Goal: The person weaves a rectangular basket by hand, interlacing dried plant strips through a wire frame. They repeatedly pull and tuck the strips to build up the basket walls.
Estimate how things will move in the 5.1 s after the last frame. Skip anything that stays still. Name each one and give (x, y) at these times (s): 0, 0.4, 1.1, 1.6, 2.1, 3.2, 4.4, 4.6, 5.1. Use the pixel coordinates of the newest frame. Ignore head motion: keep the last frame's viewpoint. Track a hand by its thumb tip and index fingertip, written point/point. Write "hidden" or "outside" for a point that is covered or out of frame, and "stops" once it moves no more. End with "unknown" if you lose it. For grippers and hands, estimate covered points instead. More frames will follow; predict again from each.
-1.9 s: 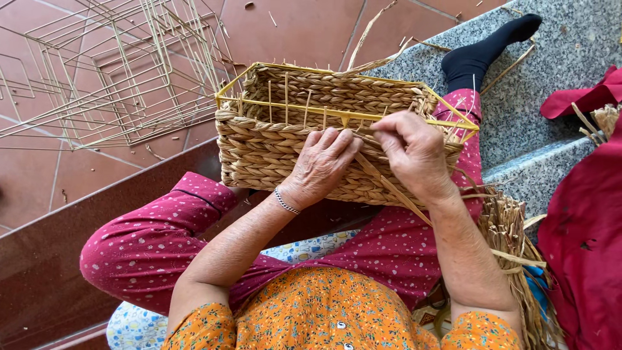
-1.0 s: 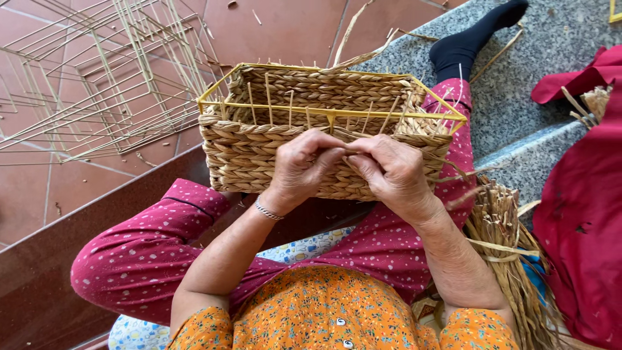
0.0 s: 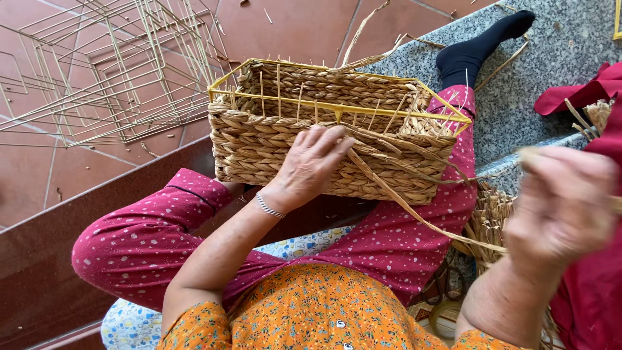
dried plant strip: (573, 185) (417, 160) (425, 161) (422, 158) hidden hidden hidden hidden hidden
left hand: (333, 158)/(348, 137) (336, 160)/(348, 143) (342, 156)/(350, 139) (338, 149)/(356, 111) (360, 147)/(360, 108) (354, 123)/(356, 121) (378, 154)/(372, 136) (375, 144)/(377, 121) (360, 135)/(362, 133)
right hand: (531, 176)/(530, 170) (376, 150)/(376, 138) (360, 150)/(368, 140) (386, 158)/(389, 147) (390, 123)/(394, 118) (355, 166)/(373, 141) (397, 131)/(401, 126) (402, 131)/(406, 126) (381, 140)/(397, 143)

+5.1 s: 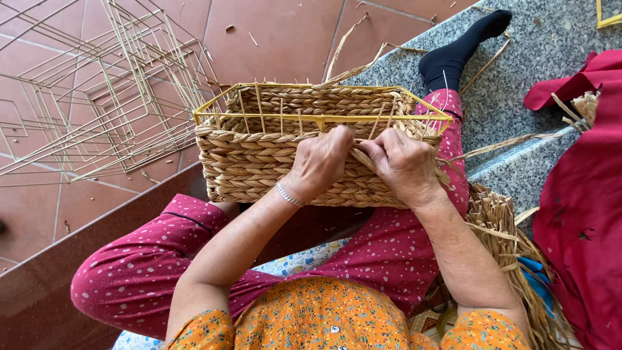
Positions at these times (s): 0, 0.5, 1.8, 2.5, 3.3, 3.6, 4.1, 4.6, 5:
left hand: (345, 140)/(346, 138) (350, 136)/(352, 131) (356, 158)/(361, 149) (359, 126)/(358, 117) (361, 149)/(378, 135) (367, 153)/(371, 144) (367, 147)/(380, 126) (366, 151)/(366, 148) (379, 136)/(380, 104)
right hand: (364, 143)/(380, 145) (380, 168)/(393, 159) (379, 142)/(394, 137) (486, 171)/(489, 170) (394, 166)/(394, 157) (393, 162)/(387, 148) (395, 140)/(402, 136) (389, 145)/(412, 149) (397, 157)/(418, 151)

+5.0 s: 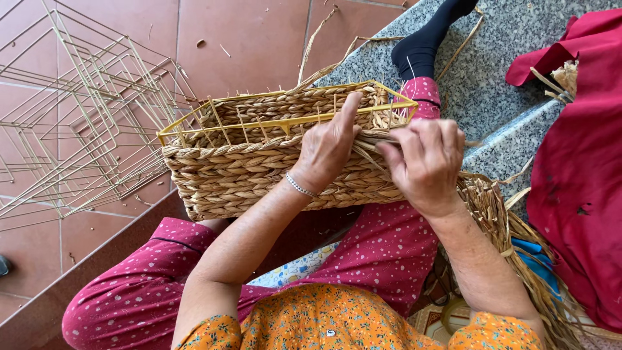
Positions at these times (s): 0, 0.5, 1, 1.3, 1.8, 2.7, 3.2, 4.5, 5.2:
rectangular woven basket: (284, 151) (283, 153) (285, 153) (286, 151) (290, 149) (297, 149) (290, 148) (280, 149) (280, 151)
left hand: (356, 129)/(350, 97) (358, 136)/(369, 129) (375, 144)/(369, 132) (362, 152)/(367, 145) (366, 152)/(359, 150) (360, 160)/(362, 155) (357, 164)/(362, 159) (359, 151)/(358, 147) (359, 157)/(358, 155)
right hand: (375, 149)/(395, 140) (382, 163)/(388, 159) (395, 128)/(401, 120) (386, 131)/(412, 133) (385, 163)/(404, 172) (468, 213)/(478, 208) (419, 147)/(422, 142) (455, 196)/(454, 198) (371, 203)/(388, 185)

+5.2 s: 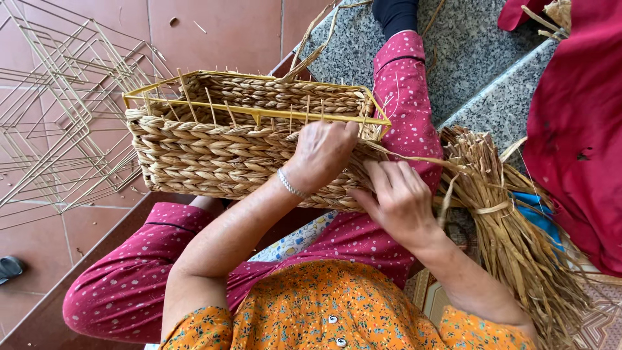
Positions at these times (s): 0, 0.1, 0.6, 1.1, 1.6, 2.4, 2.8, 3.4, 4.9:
rectangular woven basket: (255, 142) (255, 141) (254, 142) (253, 143) (251, 139) (225, 129) (231, 135) (237, 134) (247, 126)
tied bundle of dried plant strips: (498, 219) (498, 219) (498, 219) (498, 219) (498, 219) (498, 219) (498, 219) (498, 219) (536, 262)
few long dried plant strips: hidden hidden hidden hidden hidden hidden hidden (452, 153) (390, 133)
left hand: (345, 138)/(344, 135) (355, 132)/(352, 135) (343, 161)/(368, 138) (362, 156)/(366, 138) (365, 139)/(364, 131) (358, 136)/(361, 113) (360, 139)/(361, 131) (368, 144)/(374, 124) (281, 103)/(283, 99)
right hand: (357, 189)/(373, 169) (353, 180)/(368, 161) (369, 167)/(367, 150) (383, 146)/(388, 139) (396, 162)/(400, 156) (468, 180)/(478, 177) (464, 164)/(470, 164) (441, 155)/(447, 150) (506, 255)/(551, 240)

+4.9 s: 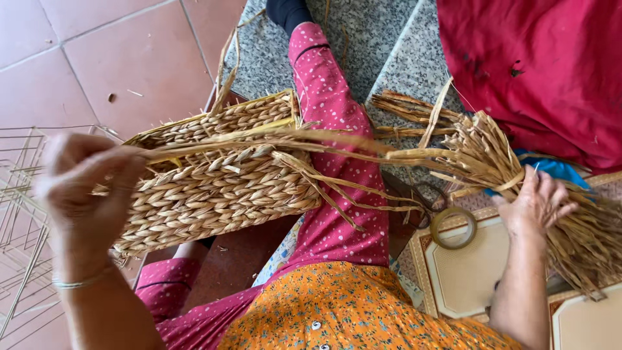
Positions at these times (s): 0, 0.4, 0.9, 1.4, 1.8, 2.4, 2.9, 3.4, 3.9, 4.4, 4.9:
rectangular woven basket: (214, 175) (214, 175) (214, 175) (204, 179) stops
tied bundle of dried plant strips: (525, 194) (494, 192) stops
few long dried plant strips: (282, 142) (344, 162) (334, 176) (332, 145) (345, 150) (351, 145) (400, 142) (295, 60) (287, 60) (296, 61) (203, 102)
left hand: (156, 162)/(153, 159) (271, 205)/(271, 193) (276, 205)/(268, 189) (259, 156)/(250, 139) (262, 176)/(259, 168) (272, 147)/(263, 125) (280, 167)/(281, 140) (275, 140)/(260, 125) (278, 160)/(275, 133) (285, 153)/(283, 137) (279, 167)/(280, 143)
right hand: (494, 198)/(529, 168) (307, 196)/(300, 164) (287, 201)/(272, 183) (294, 144)/(290, 132) (275, 151)/(280, 144) (290, 183)/(304, 163) (328, 150)/(319, 137) (299, 132)/(298, 125) (300, 136)/(299, 130) (295, 137)/(285, 129) (300, 131)/(295, 127)

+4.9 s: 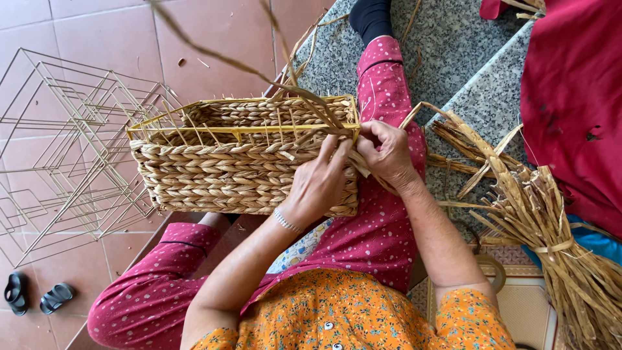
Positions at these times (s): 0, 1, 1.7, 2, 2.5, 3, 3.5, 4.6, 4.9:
rectangular woven basket: (245, 156) (247, 159) (236, 159) (237, 159) (241, 159) (245, 152) (245, 158) (239, 165) (228, 183)
few long dried plant strips: (282, 86) (363, 122) (354, 125) (352, 132) (434, 137) (430, 128) (428, 123) (425, 120) (395, 172)
left hand: (337, 167)/(345, 144) (273, 198)/(275, 193) (272, 195)/(277, 192) (272, 196)/(277, 193) (331, 153)/(338, 137) (332, 156)/(339, 132) (345, 156)/(342, 134) (347, 137)/(334, 151) (266, 167)/(259, 178)
right hand: (363, 136)/(359, 131) (382, 118)/(389, 109) (401, 117)/(394, 122) (402, 128)/(395, 133) (497, 144)/(472, 140) (358, 169)/(362, 150) (376, 173)/(376, 161) (368, 134)/(373, 132) (322, 177)/(321, 170)

